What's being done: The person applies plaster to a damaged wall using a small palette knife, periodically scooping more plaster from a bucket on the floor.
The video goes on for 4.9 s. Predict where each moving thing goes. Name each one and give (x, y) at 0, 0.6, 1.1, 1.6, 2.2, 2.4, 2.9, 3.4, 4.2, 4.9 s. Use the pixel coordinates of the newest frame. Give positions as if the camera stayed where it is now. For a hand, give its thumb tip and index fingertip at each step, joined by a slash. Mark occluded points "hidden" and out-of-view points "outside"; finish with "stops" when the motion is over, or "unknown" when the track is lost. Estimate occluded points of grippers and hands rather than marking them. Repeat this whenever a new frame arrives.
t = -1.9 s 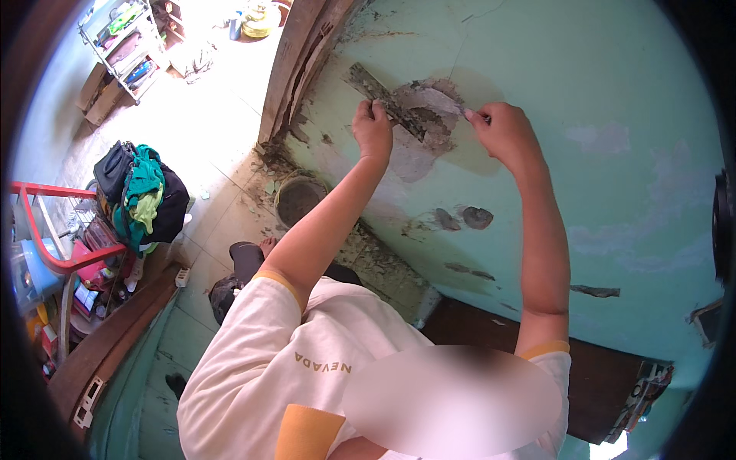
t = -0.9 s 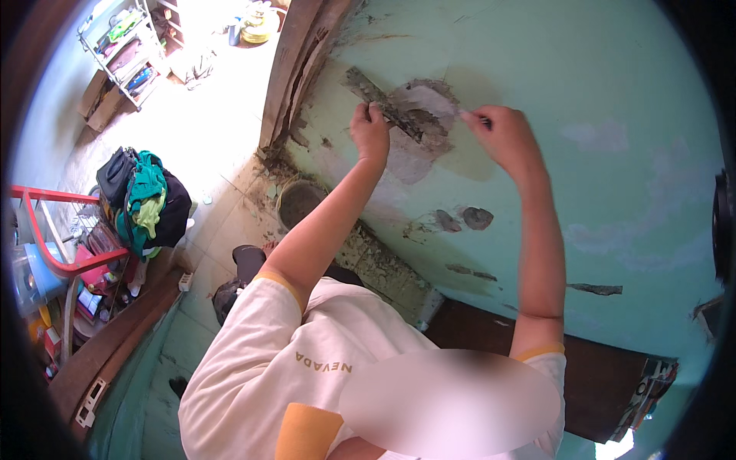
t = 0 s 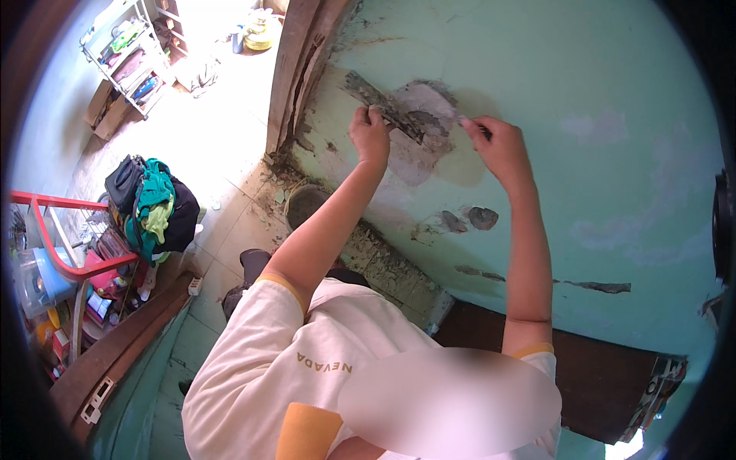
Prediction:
rectangular metal plastering trowel: (384, 106) (384, 106) (386, 105) (383, 106) (386, 108) (381, 106) (380, 107) (381, 109) (377, 110) (363, 117)
small palette knife with dark handle: (452, 116) (438, 115) (441, 103) (463, 125) (444, 133) (459, 136) (436, 147) (415, 111) (412, 113) (418, 115)
left hand: (374, 107)/(379, 111) (373, 107)/(378, 112) (375, 105)/(381, 108) (372, 107)/(377, 111) (374, 106)/(380, 110) (368, 105)/(373, 106) (365, 107)/(373, 113) (369, 109)/(376, 111) (365, 110)/(372, 114) (351, 117)/(359, 121)
right hand: (462, 120)/(470, 129) (452, 122)/(462, 128) (453, 112)/(465, 119) (475, 135)/(482, 142) (463, 148)/(469, 148) (476, 153)/(479, 156) (455, 165)/(456, 161) (432, 120)/(436, 122) (428, 119)/(434, 123) (436, 124)/(441, 128)

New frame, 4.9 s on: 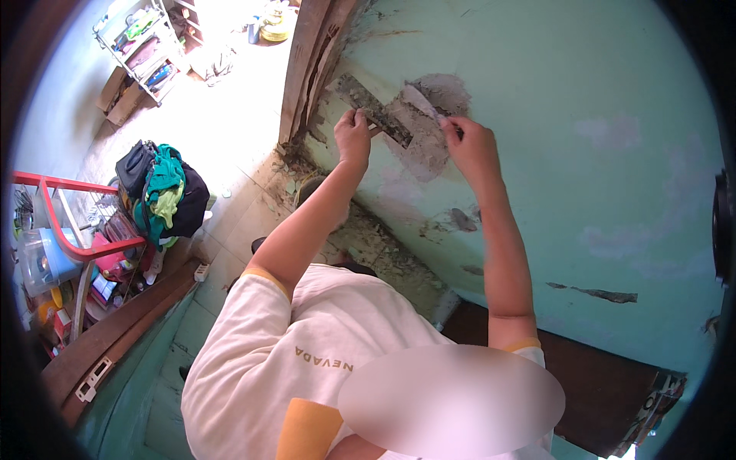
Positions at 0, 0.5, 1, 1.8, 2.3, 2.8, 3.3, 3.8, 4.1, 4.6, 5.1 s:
rectangular metal plastering trowel: (374, 110) (354, 123) (338, 138) (323, 145) (325, 153) (288, 184) (289, 215) (279, 183) (298, 180) (313, 187) (313, 189)
small palette knife with dark handle: (429, 109) (437, 109) (432, 111) (462, 128) (458, 138) (385, 209) (343, 215) (334, 211) (331, 211) (323, 212) (315, 211)
left hand: (362, 109)/(370, 114) (345, 121)/(354, 127) (322, 139)/(329, 139) (308, 150)/(313, 146) (310, 155)/(316, 152) (276, 191)/(282, 190) (279, 220)/(284, 224) (266, 183)/(270, 181) (268, 178)/(271, 171) (290, 181)/(296, 174) (290, 182)/(295, 175)
right hand: (446, 119)/(452, 123) (458, 120)/(463, 120) (450, 122)/(456, 123) (479, 154)/(480, 153) (472, 167)/(471, 164) (394, 226)/(396, 226) (352, 220)/(354, 220) (339, 215)/(340, 215) (335, 214)/(339, 215) (328, 216)/(331, 216) (318, 211)/(320, 210)

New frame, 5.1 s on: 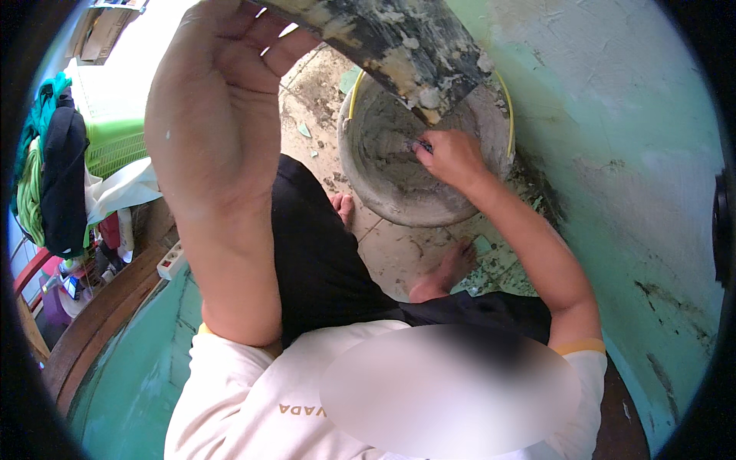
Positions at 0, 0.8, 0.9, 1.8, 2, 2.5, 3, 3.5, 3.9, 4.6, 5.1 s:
rectangular metal plastering trowel: (391, 44) outside hidden hidden hidden hidden hidden hidden hidden hidden hidden
small palette knife with dark handle: (411, 145) (470, 127) (517, 110) hidden hidden hidden hidden hidden hidden hidden hidden
left hand: (200, 7)/outside (145, 3)/outside unknown
right hand: (419, 149)/(426, 146) (498, 167)/(505, 142) (534, 158)/(547, 131) unknown

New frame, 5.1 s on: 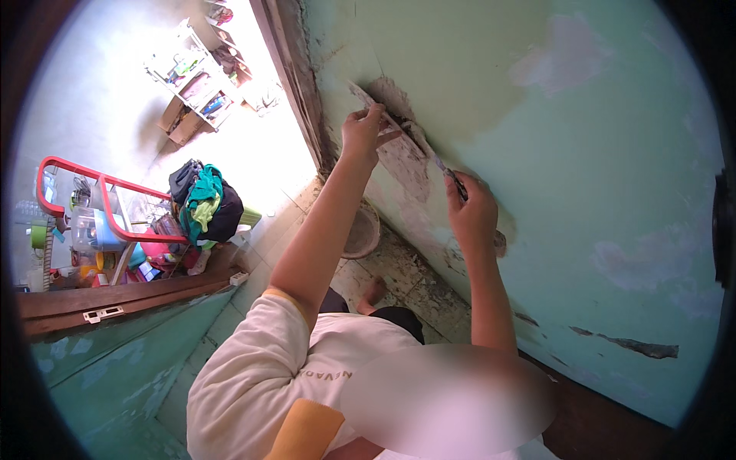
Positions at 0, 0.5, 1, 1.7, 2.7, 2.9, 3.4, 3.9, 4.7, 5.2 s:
small palette knife with dark handle: (439, 162) (439, 161) (455, 173) (450, 154) (426, 145) (424, 135) (431, 134) (424, 138) (420, 137) (427, 154)
left hand: (380, 103)/(378, 110) (388, 102)/(386, 111) (391, 102)/(388, 115) (391, 107)/(392, 114) (384, 114)/(393, 117) (384, 114)/(395, 116) (383, 111)/(386, 114) (385, 112)/(390, 115) stops
right hand: (450, 179)/(458, 174) (451, 180)/(459, 176) (470, 194)/(477, 191) (467, 176)/(475, 174) (441, 166)/(453, 164) (443, 152)/(456, 151) (447, 152)/(460, 154) (439, 156)/(451, 156) (437, 152)/(451, 153) (442, 165)/(457, 171)

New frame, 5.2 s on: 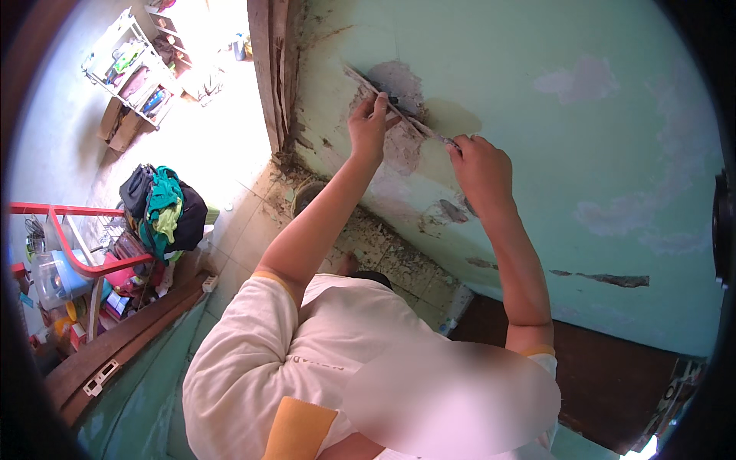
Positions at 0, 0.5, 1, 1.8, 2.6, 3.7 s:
small palette knife with dark handle: (435, 135) (439, 128) (440, 126) (445, 127) (440, 99) (441, 112)
right hand: (452, 145)/(463, 150) (459, 132)/(471, 134) (456, 127)/(470, 131) (468, 134)/(472, 127) (465, 111)/(470, 106) (462, 123)/(468, 114)

